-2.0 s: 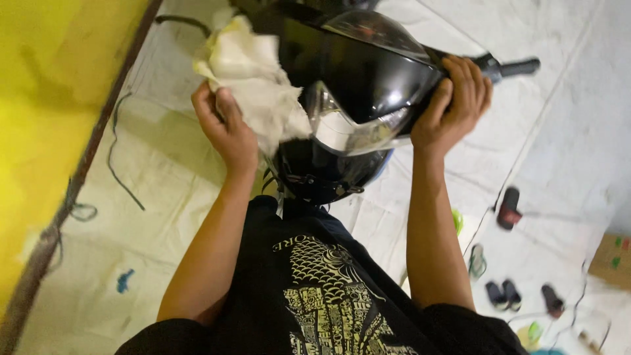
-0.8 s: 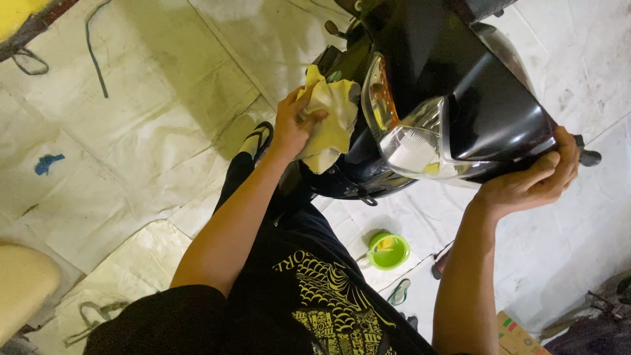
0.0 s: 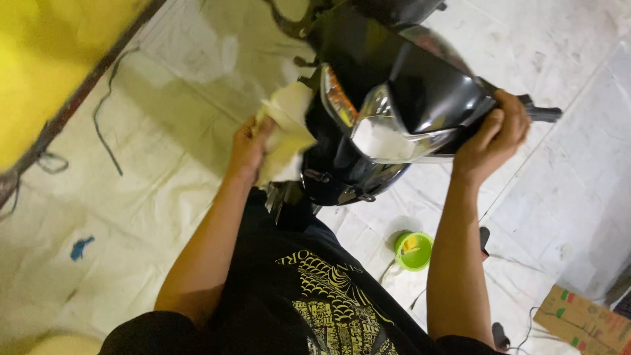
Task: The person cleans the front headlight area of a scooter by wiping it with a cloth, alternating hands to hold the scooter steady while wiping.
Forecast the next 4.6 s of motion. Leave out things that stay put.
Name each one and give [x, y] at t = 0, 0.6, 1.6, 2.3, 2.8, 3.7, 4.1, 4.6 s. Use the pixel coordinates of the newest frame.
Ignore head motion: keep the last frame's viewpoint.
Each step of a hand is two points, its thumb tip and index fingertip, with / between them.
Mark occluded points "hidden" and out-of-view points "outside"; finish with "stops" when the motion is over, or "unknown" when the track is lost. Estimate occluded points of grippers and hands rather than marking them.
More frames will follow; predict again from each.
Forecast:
pale yellow cloth: [286, 133] [374, 106] [334, 110] [297, 153] [308, 140] [300, 154] [308, 126] [294, 169]
left hand: [270, 118]/[260, 118] [361, 123]/[373, 83] [324, 107]/[322, 82] [292, 143]/[280, 138] [311, 133]/[293, 119] [302, 147]/[283, 135] [315, 109]/[300, 99] [297, 157]/[284, 146]
right hand: [500, 110]/[496, 95] [506, 114]/[502, 99] [501, 117]/[499, 101] [507, 121]/[502, 101] [504, 117]/[499, 97] [507, 118]/[501, 100] [503, 115]/[500, 97] [507, 112]/[501, 96]

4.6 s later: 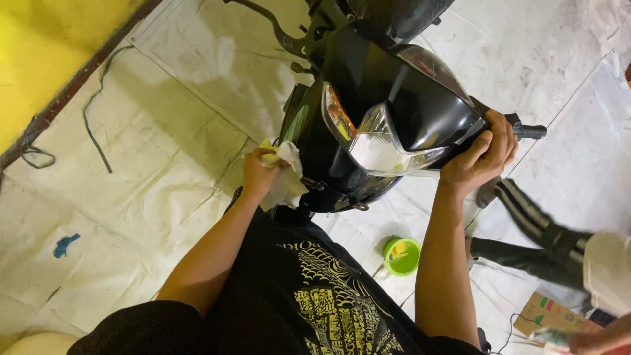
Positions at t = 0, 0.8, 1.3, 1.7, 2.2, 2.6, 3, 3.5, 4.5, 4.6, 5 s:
pale yellow cloth: [284, 175] [291, 170] [303, 143] [292, 162] [333, 105] [361, 48] [369, 30] [372, 52] [362, 61] [361, 55] [364, 55]
left hand: [287, 162]/[275, 151] [299, 150]/[282, 141] [316, 120]/[313, 105] [309, 152]/[314, 116] [336, 92]/[346, 52] [412, 80]/[408, 32] [417, 47]/[408, 29] [410, 66]/[416, 23] [400, 72]/[404, 39] [405, 65]/[396, 47] [412, 54]/[395, 49]
right hand: [490, 131]/[486, 114] [494, 124]/[489, 110] [492, 126]/[490, 108] [495, 128]/[491, 112] [499, 130]/[496, 115] [495, 139]/[496, 122] [496, 145]/[501, 132] [498, 150]/[502, 136] stops

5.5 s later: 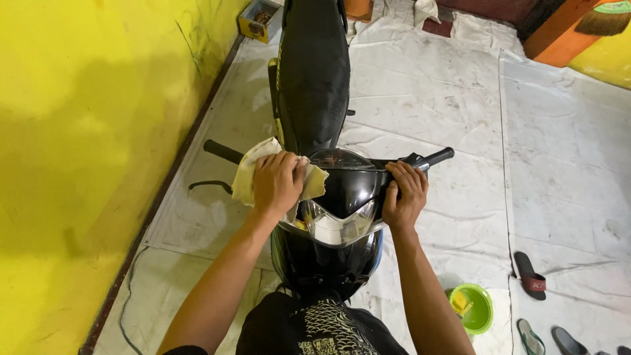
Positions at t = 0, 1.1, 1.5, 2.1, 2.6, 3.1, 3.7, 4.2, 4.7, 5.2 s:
pale yellow cloth: [274, 177] [278, 179] [282, 189] [285, 191] [277, 173] [277, 185] [281, 172] [273, 168] stops
left hand: [305, 161]/[296, 166] [307, 167]/[300, 164] [299, 176]/[297, 158] [313, 174]/[300, 159] [303, 138]/[294, 149] [307, 182]/[293, 158] [311, 171]/[294, 151] [294, 152]/[282, 152] [291, 169]/[281, 156] [292, 173]/[285, 163]

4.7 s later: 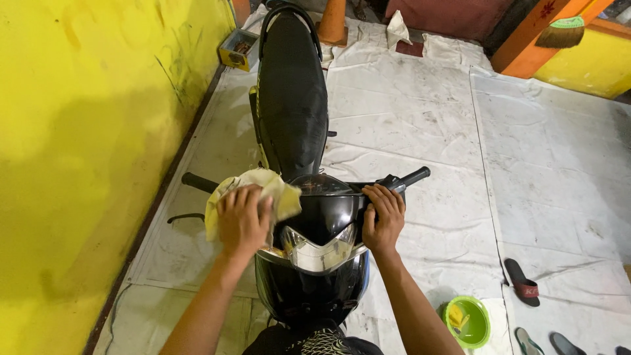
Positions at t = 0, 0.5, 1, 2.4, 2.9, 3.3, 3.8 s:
pale yellow cloth: [250, 202] [253, 202] [248, 192] [272, 216] [263, 203] [267, 205] [270, 206]
left hand: [270, 199]/[260, 186] [270, 203]/[264, 193] [267, 177]/[257, 179] [297, 214]/[284, 187] [256, 184]/[253, 186] [238, 198]/[253, 198] [258, 195]/[245, 187]

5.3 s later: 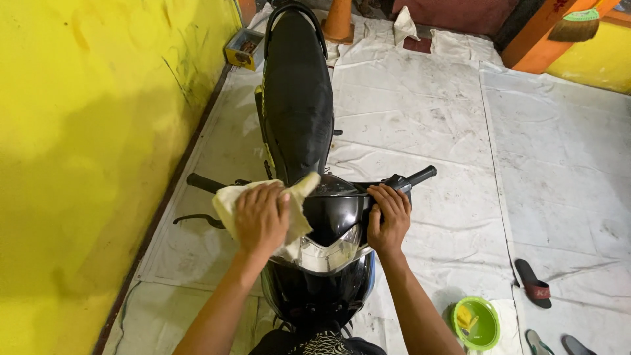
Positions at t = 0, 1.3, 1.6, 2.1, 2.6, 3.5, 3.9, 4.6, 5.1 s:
pale yellow cloth: [266, 210] [266, 222] [267, 222] [283, 219] [309, 211] [250, 224] [247, 222] [295, 239] [266, 220]
left hand: [286, 197]/[276, 185] [284, 207]/[275, 199] [284, 202]/[278, 199] [302, 197]/[297, 192] [333, 198]/[333, 197] [268, 219]/[259, 200] [261, 208]/[252, 189] [309, 240]/[304, 214] [277, 208]/[268, 190]

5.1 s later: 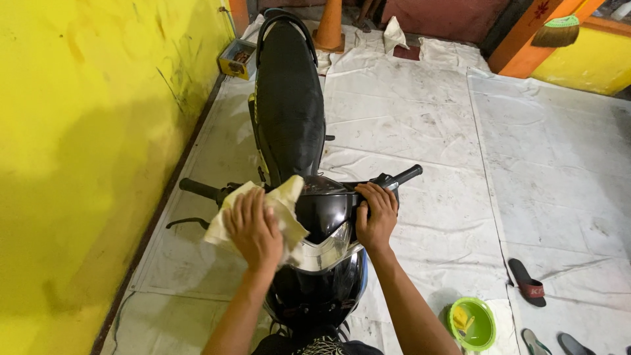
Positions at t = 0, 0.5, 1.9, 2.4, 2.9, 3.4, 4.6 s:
pale yellow cloth: [259, 219] [278, 241] [342, 228] [332, 232] [339, 237] [348, 232] [303, 296]
left hand: [270, 207]/[261, 190] [280, 236]/[283, 223] [307, 237]/[290, 202] [314, 245]/[290, 204] [313, 244]/[288, 205] [315, 244]/[289, 206] [297, 285]/[307, 291]
right hand: [365, 202]/[358, 188] [356, 229]/[353, 213] [342, 224]/[347, 199] [327, 233]/[332, 215] [336, 231]/[339, 218] [345, 224]/[351, 210] [298, 324]/[302, 270]

